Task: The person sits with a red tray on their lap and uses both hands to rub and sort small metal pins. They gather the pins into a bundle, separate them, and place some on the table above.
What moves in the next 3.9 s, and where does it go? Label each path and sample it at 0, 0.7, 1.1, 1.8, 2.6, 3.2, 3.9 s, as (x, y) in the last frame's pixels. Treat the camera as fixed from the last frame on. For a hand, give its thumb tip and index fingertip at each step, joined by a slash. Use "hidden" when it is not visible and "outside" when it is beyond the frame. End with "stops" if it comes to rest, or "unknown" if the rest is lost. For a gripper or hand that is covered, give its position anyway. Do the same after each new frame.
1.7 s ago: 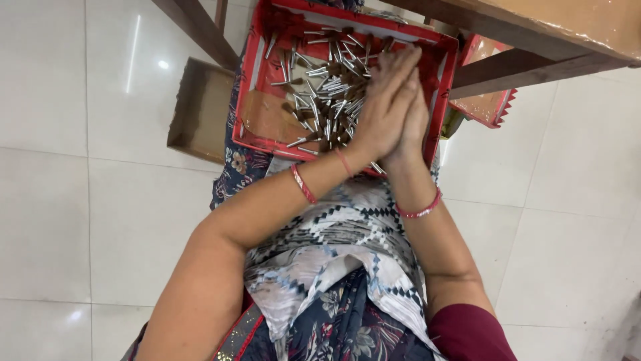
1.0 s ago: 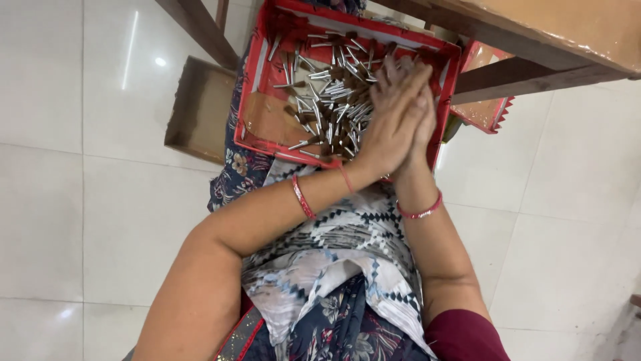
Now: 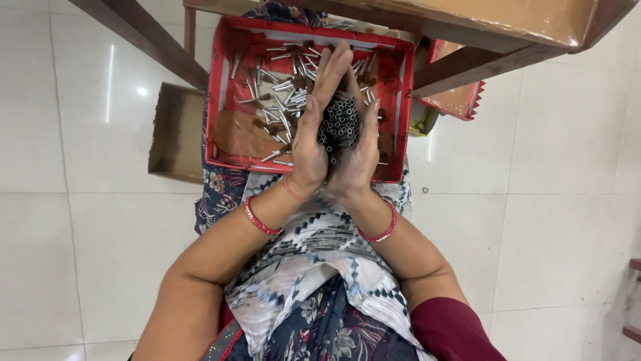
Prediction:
left hand: (315, 100)/(347, 61) (329, 122)/(351, 74) (354, 92)/(365, 54) (359, 84)/(364, 51) (361, 91)/(361, 55) (354, 79)/(352, 47) (368, 82)/(361, 46)
right hand: (377, 104)/(348, 71) (376, 102)/(350, 73) (371, 78)/(357, 50) (363, 85)/(342, 77) (368, 87)/(349, 62) (360, 86)/(346, 69) (365, 75)/(347, 49)

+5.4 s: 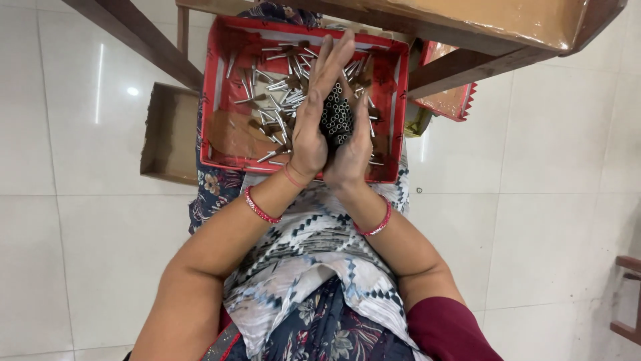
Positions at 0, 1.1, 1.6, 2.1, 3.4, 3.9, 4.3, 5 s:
bundle of metal pins with brown bristles: (335, 116) hidden (324, 112) (326, 117) (331, 123) (317, 121) (327, 118) (332, 121)
left hand: (317, 92)/(344, 51) (338, 70)/(334, 35) (297, 82)/(335, 46) (269, 99)/(322, 46) (319, 121)/(327, 65) (310, 120)/(306, 40) (302, 119)/(290, 61) (306, 113)/(306, 95)
right hand: (366, 99)/(337, 75) (348, 89)/(333, 75) (360, 102)/(329, 77) (301, 125)/(331, 79) (324, 121)/(325, 98) (323, 122)/(315, 95) (322, 122)/(320, 94) (328, 117)/(320, 102)

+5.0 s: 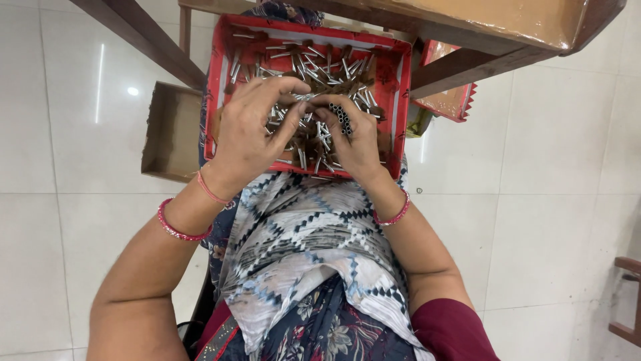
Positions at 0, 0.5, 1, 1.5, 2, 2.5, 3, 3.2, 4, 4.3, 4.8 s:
red tray: (309, 97) (305, 99) (312, 89) (318, 98) (319, 106) (323, 117) stops
bundle of metal pins with brown bristles: hidden hidden hidden hidden hidden outside outside outside outside (345, 94) (326, 106)
left hand: (304, 107)/(305, 89) (290, 165)/(290, 158) (330, 191)/(339, 176) (314, 209)/(319, 192) (289, 119)/(291, 103) (310, 138)/(313, 117) (306, 145)/(307, 127) (308, 148)/(310, 130) (316, 118)/(304, 51) (337, 130)/(345, 55) (340, 140)/(341, 62)
right hand: (326, 113)/(318, 98) (331, 164)/(340, 149) (343, 162)/(346, 152) (351, 182)/(353, 171) (358, 198)/(358, 180) outside outside outside outside (336, 92)/(327, 74) (320, 83)/(310, 76)

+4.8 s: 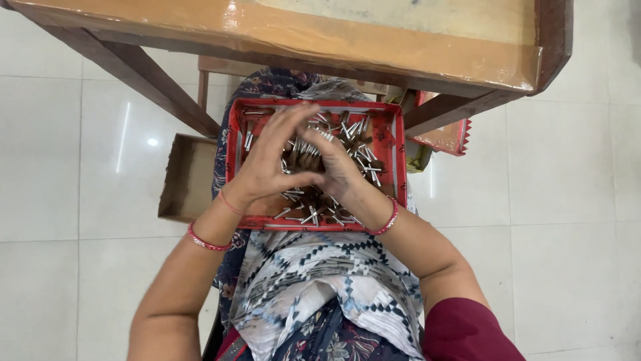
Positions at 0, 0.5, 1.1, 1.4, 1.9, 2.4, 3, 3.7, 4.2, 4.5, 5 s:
bundle of metal pins with brown bristles: (311, 148) (299, 135) hidden hidden hidden hidden hidden hidden hidden hidden hidden
left hand: (323, 177)/(316, 114) (254, 98)/(280, 84) (322, 123)/(325, 100) (326, 113)/(325, 87) (317, 118)/(315, 95) (298, 95)/(301, 94) (301, 104)/(300, 88) (325, 117)/(323, 86) (332, 118)/(330, 90) (316, 103)/(317, 80) (322, 106)/(321, 83)
right hand: (307, 130)/(298, 124) (323, 117)/(300, 102) (325, 119)/(306, 101) (328, 102)/(312, 89) (321, 103)/(302, 93) (323, 99)/(306, 91) (312, 110)/(299, 97) (330, 111)/(308, 92) (332, 106)/(314, 89) (328, 111)/(313, 97) (330, 111)/(318, 95)

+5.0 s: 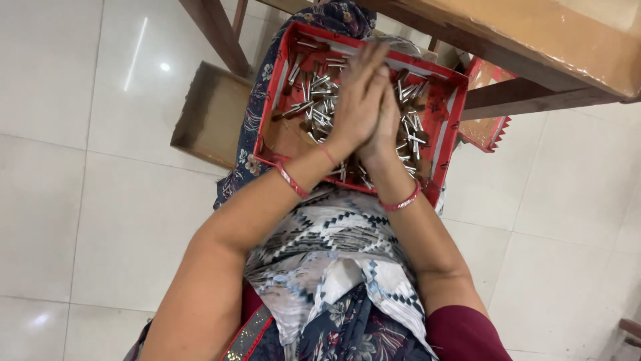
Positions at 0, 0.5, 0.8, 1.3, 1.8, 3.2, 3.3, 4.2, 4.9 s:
left hand: (383, 70)/(387, 43) (385, 66)/(392, 39) (362, 46)/(360, 26) (360, 48)/(363, 40) (363, 48)/(363, 32) (386, 73)/(388, 45) (366, 49)/(368, 45) (384, 81)/(385, 49) (367, 49)/(363, 18)
right hand: (388, 78)/(376, 56) (390, 72)/(373, 54) (384, 65)/(365, 51) (382, 67)/(364, 51) (380, 69)/(365, 51) (386, 55)/(370, 38) (375, 58)/(362, 38) (381, 63)/(364, 49) (381, 66)/(360, 51)

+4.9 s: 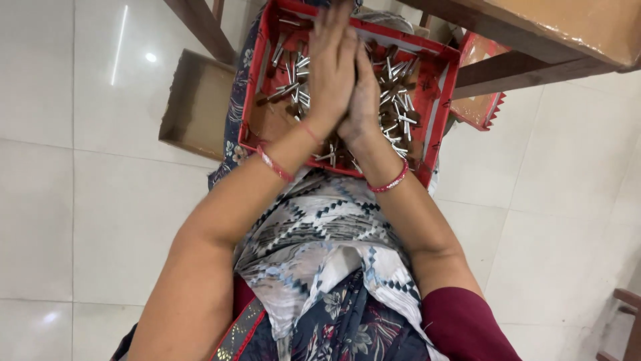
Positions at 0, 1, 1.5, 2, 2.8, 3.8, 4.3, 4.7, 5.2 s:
bundle of metal pins with brown bristles: hidden (349, 87) (348, 88) (349, 90) (340, 91) (339, 94) hidden hidden hidden
left hand: (351, 33)/outside (344, 27)/outside (344, 31)/(344, 1) (352, 40)/(353, 32) (341, 28)/(342, 18) (345, 32)/(347, 6) (356, 41)/(359, 10) (370, 54)/(375, 23) (356, 44)/(361, 13)

